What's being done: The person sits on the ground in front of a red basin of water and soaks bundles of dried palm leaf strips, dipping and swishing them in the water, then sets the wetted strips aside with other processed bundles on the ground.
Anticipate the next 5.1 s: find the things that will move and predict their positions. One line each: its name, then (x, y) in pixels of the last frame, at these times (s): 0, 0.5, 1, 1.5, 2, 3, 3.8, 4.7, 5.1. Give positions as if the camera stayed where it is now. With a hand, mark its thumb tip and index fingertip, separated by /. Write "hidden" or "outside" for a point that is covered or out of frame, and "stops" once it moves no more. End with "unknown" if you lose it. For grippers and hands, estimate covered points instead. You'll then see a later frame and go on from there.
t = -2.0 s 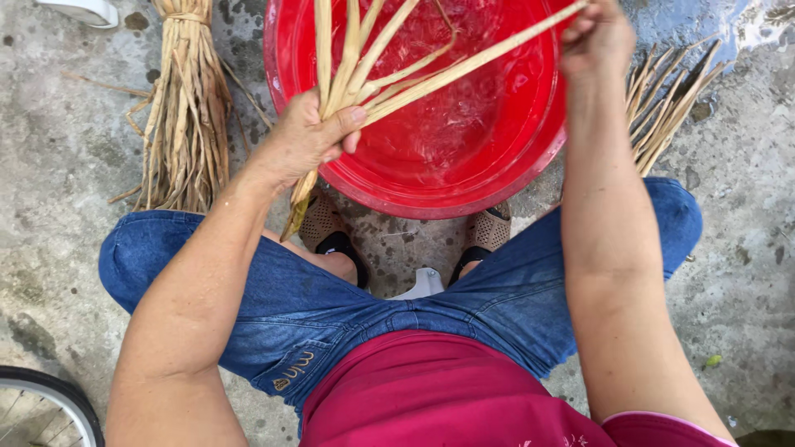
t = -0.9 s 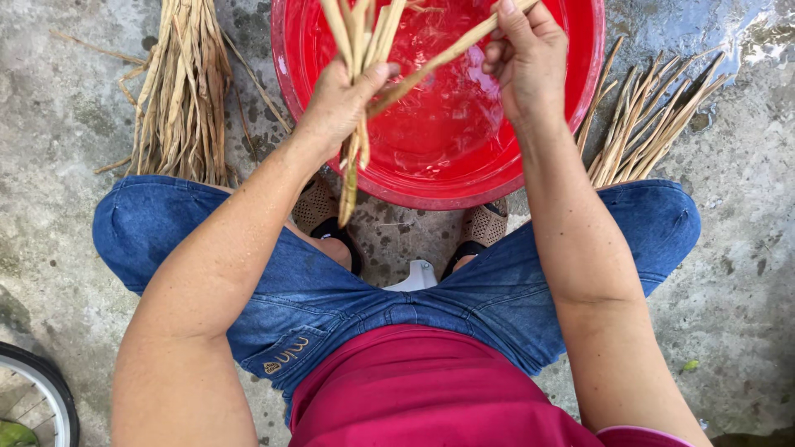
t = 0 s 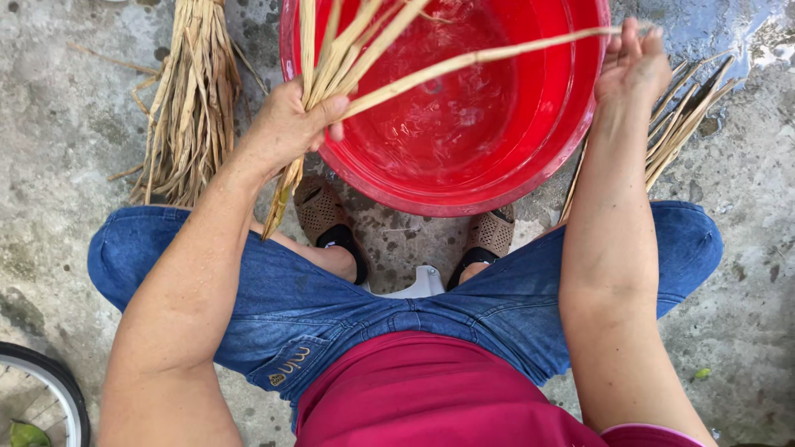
handful of pale dried leaf strips: (333, 77) (408, 71) (396, 82) (393, 93) (396, 83) (426, 90) (421, 88) (423, 101) (399, 76)
left hand: (346, 98)/(353, 101) (420, 130)/(409, 106) (409, 96)/(408, 95) (402, 132)/(414, 118) (401, 116)/(409, 104) (417, 92)/(428, 108) (416, 102)/(419, 123) (393, 133)/(390, 140) (410, 101)/(410, 99)
right hand: (661, 27)/(647, 19) (411, 66)/(413, 84) (449, 54)/(454, 51) (574, 26)/(560, 29) (567, 13)/(556, 10) (468, 35)/(470, 63) (450, 64)/(439, 77) outside (549, 1)/(541, 13)

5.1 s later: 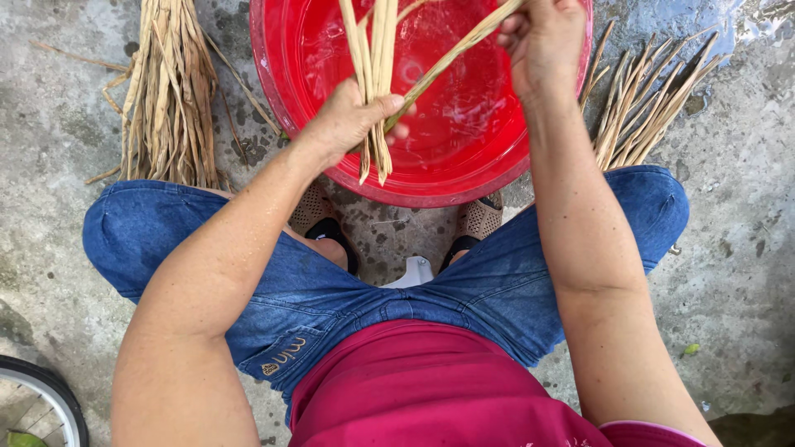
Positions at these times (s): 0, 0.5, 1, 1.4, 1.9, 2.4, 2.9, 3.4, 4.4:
handful of pale dried leaf strips: (379, 62) (383, 58) (326, 67) (403, 67) (428, 92) (379, 56) (418, 80) (372, 41) (454, 61)
left hand: (391, 89)/(392, 86) (387, 98)/(391, 89) (320, 108)/(323, 95) (393, 120)/(379, 71) (377, 131)/(382, 106) (331, 104)/(340, 59) (376, 128)/(383, 81) (382, 65)/(378, 60) (459, 110)/(452, 114)
right hand: outside (488, 11)/(474, 35) outside/(654, 1) (432, 36)/(421, 51) outside/(525, 9) outside (466, 25)/(458, 30) (415, 83)/(410, 78) (452, 68)/(446, 68)

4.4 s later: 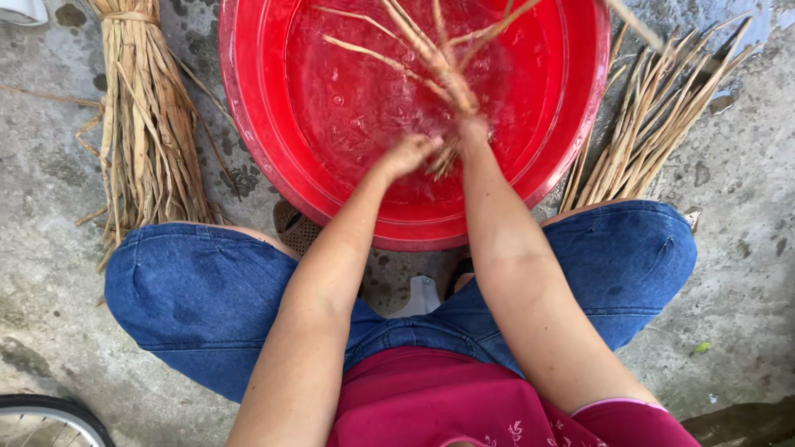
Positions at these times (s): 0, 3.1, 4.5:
right hand: (448, 84)/(442, 83) (494, 126)/(485, 83) (490, 109)/(486, 71)

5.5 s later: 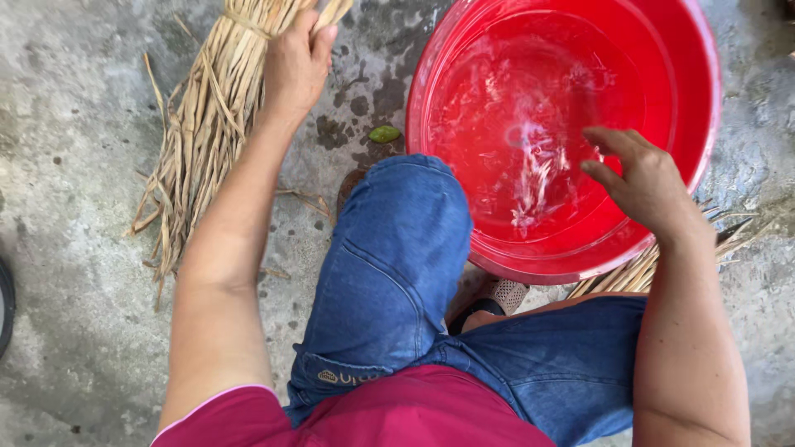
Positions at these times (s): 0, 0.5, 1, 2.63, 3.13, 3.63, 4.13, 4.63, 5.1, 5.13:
pair of thin dried leaf strips: (325, 19) (638, 161) (583, 142) (514, 98) (589, 144) (547, 122) (589, 148) (538, 175) (516, 112) (515, 114)
left hand: (335, 25)/(325, 35) (628, 170)/(600, 147) (544, 75)/(552, 32) (524, 99)/(523, 98) (581, 149)/(584, 154) (504, 139)/(510, 120) (542, 185)/(522, 197) (504, 183)/(485, 208) (507, 153)/(512, 165) (502, 172)/(503, 185)
right hand: (583, 165)/(590, 128) (583, 155)/(610, 123) (584, 153)/(617, 139) (577, 156)/(562, 158) unknown

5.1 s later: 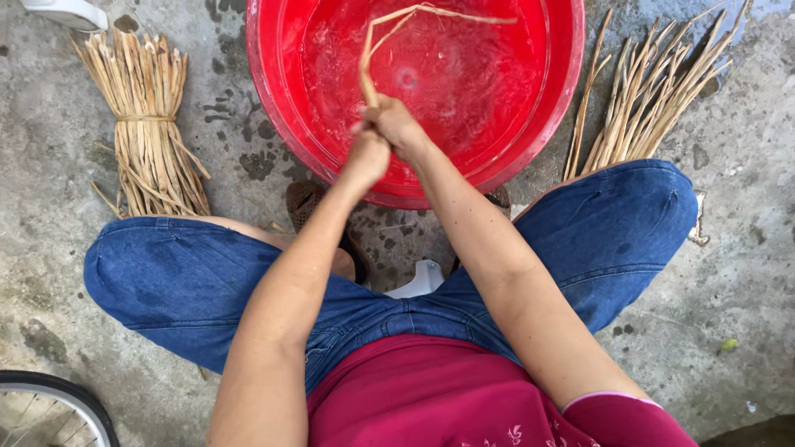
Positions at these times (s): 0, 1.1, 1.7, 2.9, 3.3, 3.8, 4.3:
large tied bundle of dried leaf strips: (153, 156) (153, 156) (153, 156) (153, 156) (153, 156) (170, 166) (226, 63)
pair of thin dried leaf strips: (368, 56) (373, 56) (386, 66) hidden hidden hidden hidden
left hand: (389, 114)/(401, 124) (406, 112)/(400, 116) (371, 44)/(388, 56) (98, 92)/(54, 70) (190, 181)/(112, 182) (174, 180)/(162, 166) (196, 117)/(209, 84)
right hand: (358, 92)/(354, 90) (429, 103)/(431, 105) (451, 90)/(437, 96) (633, 125)/(624, 123) outside (438, 43)/(432, 24) outside

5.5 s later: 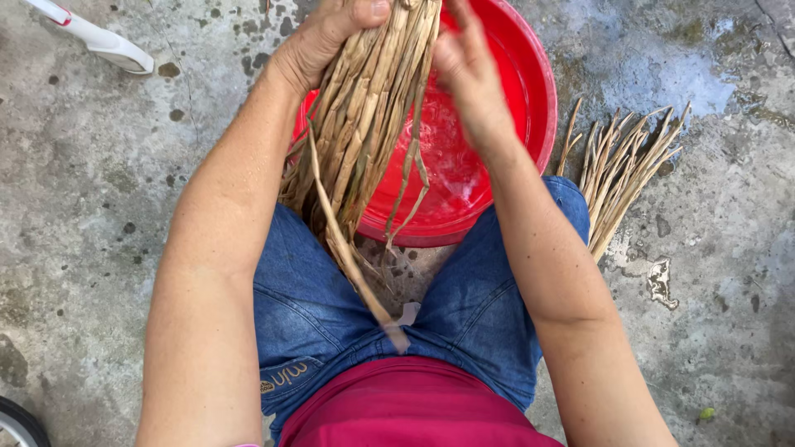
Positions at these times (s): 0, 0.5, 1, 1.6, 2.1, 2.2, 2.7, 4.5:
large tied bundle of dried leaf strips: (370, 87) (377, 95) (393, 113) (386, 106) (395, 116) (397, 118) (394, 121) hidden
left hand: (378, 16)/(401, 8) (383, 89)/outside (414, 86)/(421, 68) (420, 76)/(419, 60) (430, 89)/(428, 77) (429, 92)/(426, 83) (431, 107)/(430, 91) unknown
right hand: (430, 48)/(450, 3) (392, 81)/(420, 31) (411, 89)/(427, 40) (429, 58)/(448, 16) (483, 26)/(489, 3) (483, 28)/(492, 12) outside (699, 40)/(681, 52)

